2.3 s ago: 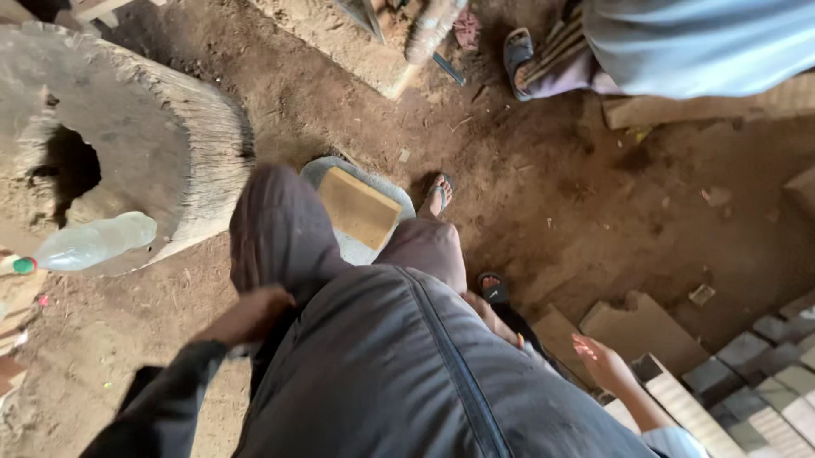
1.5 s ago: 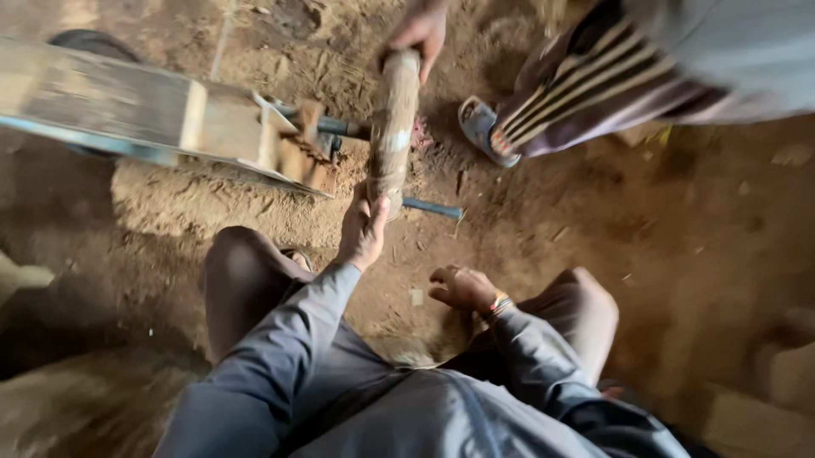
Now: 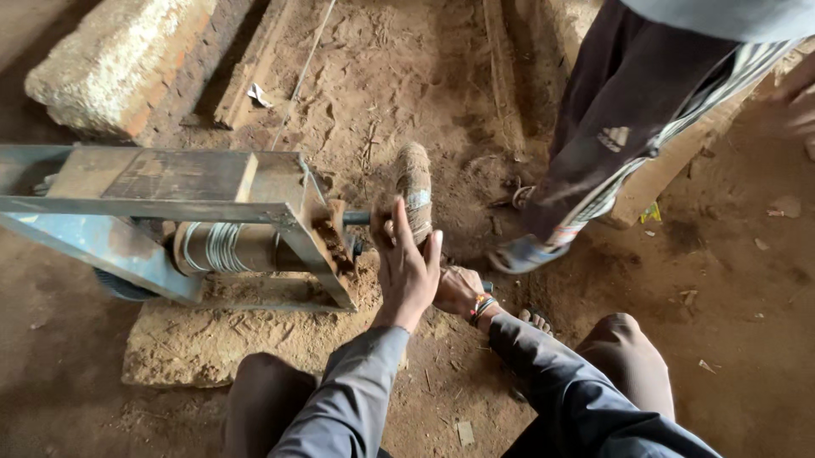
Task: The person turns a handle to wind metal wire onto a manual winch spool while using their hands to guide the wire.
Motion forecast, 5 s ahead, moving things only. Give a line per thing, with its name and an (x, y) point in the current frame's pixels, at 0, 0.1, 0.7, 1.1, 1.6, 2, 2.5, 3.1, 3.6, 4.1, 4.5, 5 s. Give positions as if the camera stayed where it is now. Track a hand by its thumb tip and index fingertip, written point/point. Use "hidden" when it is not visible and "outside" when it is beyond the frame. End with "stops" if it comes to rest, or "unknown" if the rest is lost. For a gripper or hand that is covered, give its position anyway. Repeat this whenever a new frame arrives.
cloth-wrapped winch crank wheel with handle: (413, 210) (410, 210) (406, 219) (412, 219) (415, 219) (424, 216) (430, 214) (413, 216) (409, 203) (407, 207) (417, 210) (425, 206)
left hand: (435, 230)/(392, 197) (439, 227)/(406, 186) (421, 212)/(401, 159) (422, 192)/(407, 144) (418, 172)/(404, 137) (427, 163)/(420, 152) (437, 163)/(434, 171) (430, 132)/(413, 119) (410, 234)/(410, 236) (415, 242)/(405, 238) (420, 255)/(403, 232) (437, 276)/(407, 233)
right hand: (431, 293)/(436, 288) (427, 292)/(436, 290) (424, 286)/(432, 290) (423, 287)/(433, 285) (435, 284)/(441, 282) (442, 281)/(447, 274) (441, 264)/(449, 236) (435, 226)/(443, 217) (424, 199)/(439, 192) (428, 189)/(436, 181) (436, 183)/(446, 177) (442, 179)/(449, 170)

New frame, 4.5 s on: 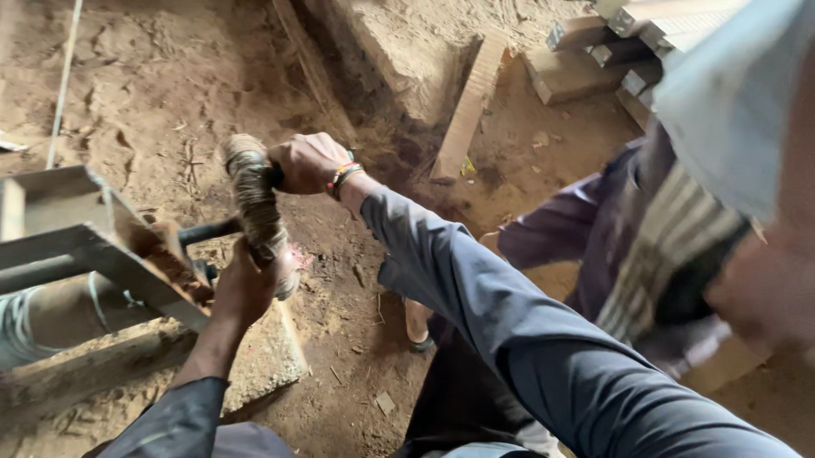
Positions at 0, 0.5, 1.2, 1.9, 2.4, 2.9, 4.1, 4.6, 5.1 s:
cloth-wrapped winch crank wheel with handle: (260, 214) (265, 208) (257, 217) (257, 211) (256, 209) (262, 205) (270, 226) (263, 225) (262, 225)
left hand: (279, 258)/(252, 241) (304, 271)/(255, 238) (296, 289)/(258, 268) (293, 251)/(237, 235) (298, 245)/(231, 228) (292, 224)/(246, 185) (270, 163)/(247, 138) (265, 145)/(239, 129) (288, 237)/(242, 202)
right hand: (271, 177)/(280, 169) (275, 170)/(281, 160) (260, 162)/(284, 157) (261, 149)/(278, 145) (258, 151)/(274, 151) (265, 162)/(274, 158) (289, 195)/(295, 195) (285, 222)/(299, 220) (288, 246)/(300, 242)

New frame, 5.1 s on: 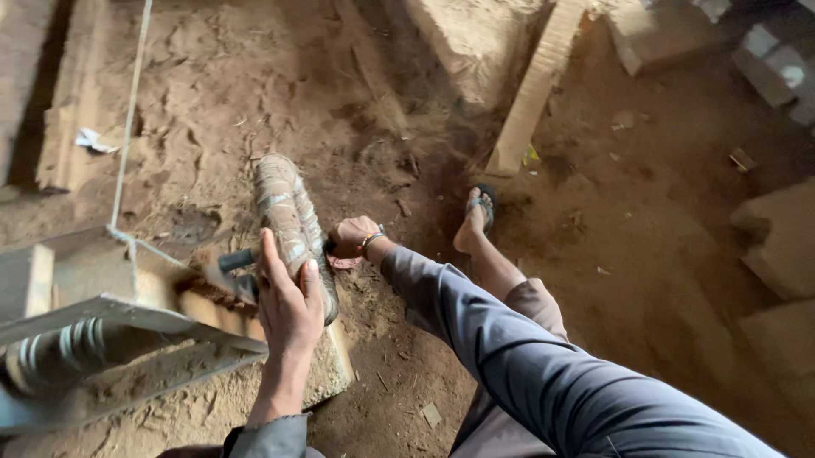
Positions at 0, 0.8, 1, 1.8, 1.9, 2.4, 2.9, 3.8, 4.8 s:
cloth-wrapped winch crank wheel with handle: (294, 237) (289, 223) (299, 219) (293, 216) (289, 215) (290, 236) (296, 246) (305, 228) (289, 248)
left hand: (309, 261)/(262, 228) (313, 263)/(251, 235) (325, 264)/(269, 232) (321, 242)/(268, 214) (311, 233)/(266, 202) (294, 222)/(257, 175) (285, 192)/(256, 157) (287, 160)/(280, 157) (294, 286)/(302, 287)
right hand: (326, 249)/(338, 244) (330, 283)/(343, 278) (332, 286)/(344, 281) (336, 296)/(346, 289) (336, 300)/(345, 292) (334, 307)/(337, 299) (336, 298)/(343, 291) (329, 274)/(324, 257) (299, 228)/(312, 220)

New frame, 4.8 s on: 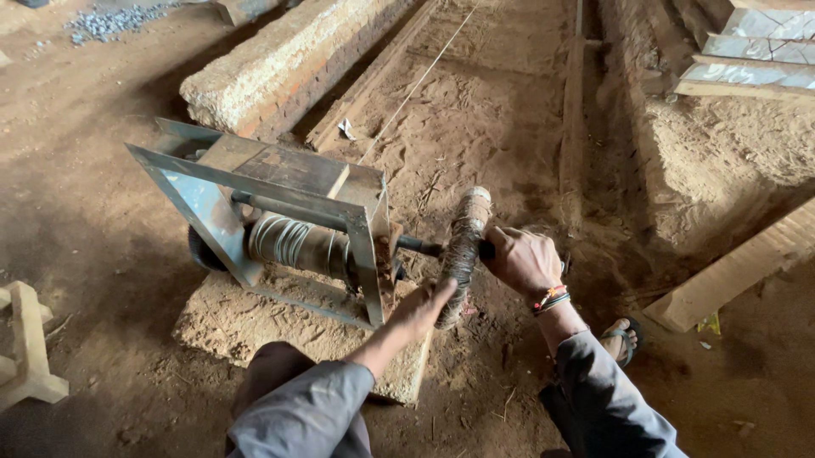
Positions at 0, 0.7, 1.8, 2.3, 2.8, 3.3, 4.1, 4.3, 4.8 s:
cloth-wrapped winch crank wheel with handle: (463, 254) (468, 242) (475, 241) (481, 238) (479, 249) (471, 261) (476, 252) stops
left hand: (451, 283)/(446, 291) (469, 299)/(447, 283) (481, 295)/(452, 251) (496, 270)/(476, 224) (497, 242)/(490, 187) (502, 214)/(494, 184) (500, 267)/(474, 221) stops
right hand: (483, 244)/(494, 243) (490, 216)/(502, 213) (502, 203)/(513, 203) (499, 211)/(511, 208) (494, 231)/(505, 227) (493, 252)/(500, 256) (481, 287)/(493, 289) (477, 294)/(490, 296) (471, 313)/(483, 314)

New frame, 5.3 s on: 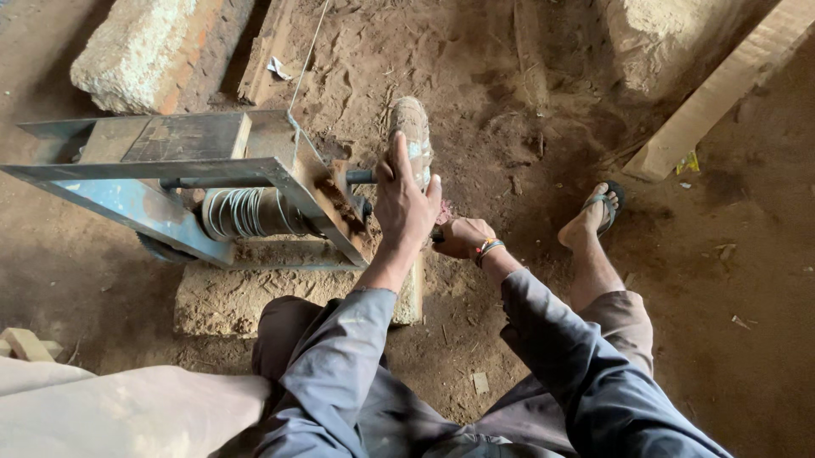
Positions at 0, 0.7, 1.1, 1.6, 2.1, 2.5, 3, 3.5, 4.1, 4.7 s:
left hand: (433, 176)/(394, 132) (410, 132)/(393, 88) (405, 114)/(394, 89) (417, 120)/(407, 113) (417, 89)/(406, 73) (400, 210)/(362, 179) (411, 234)/(386, 218) (419, 228)/(377, 199) (427, 204)/(383, 169) (422, 189)/(384, 144)
right hand: (435, 245)/(448, 246) (440, 238)/(445, 237) (437, 228)/(440, 222) (424, 211)/(433, 196) (416, 176)/(437, 175) (412, 145)/(442, 157) (421, 118)/(447, 130) (417, 115)/(446, 117) (424, 113)/(455, 117) (433, 139)/(447, 134)

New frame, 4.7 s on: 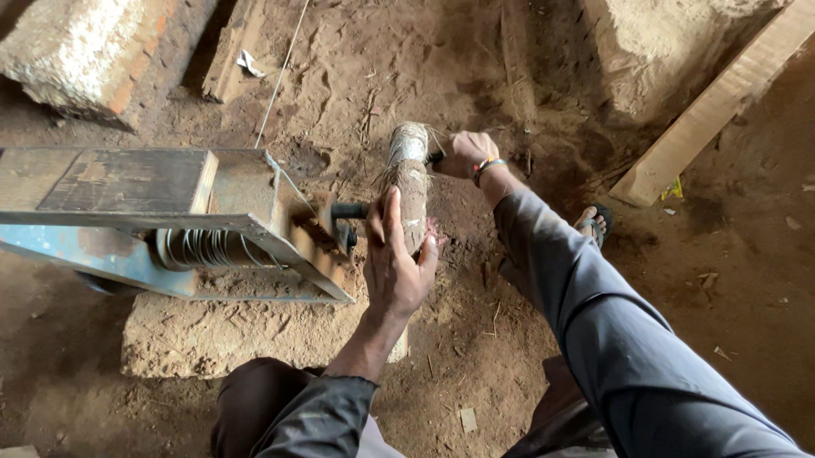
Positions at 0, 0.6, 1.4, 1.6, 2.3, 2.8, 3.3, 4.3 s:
cloth-wrapped winch crank wheel with handle: (407, 193) (408, 195) (408, 204) (407, 204) (399, 204) (404, 211) (407, 221) (416, 213)
left hand: (428, 237)/(388, 190) (420, 231)/(385, 188) (425, 239)/(384, 197) (426, 237)/(384, 196) (430, 234)/(383, 190) (411, 200)/(383, 149) (414, 161)/(399, 136) (427, 152)/(411, 147)
right hand: (430, 165)/(445, 160) (428, 209)/(449, 212) (436, 249)/(446, 245) (433, 259)/(444, 253) (428, 283)/(439, 275) (424, 287)/(441, 284) (438, 297)/(436, 282) (426, 259)/(444, 241)

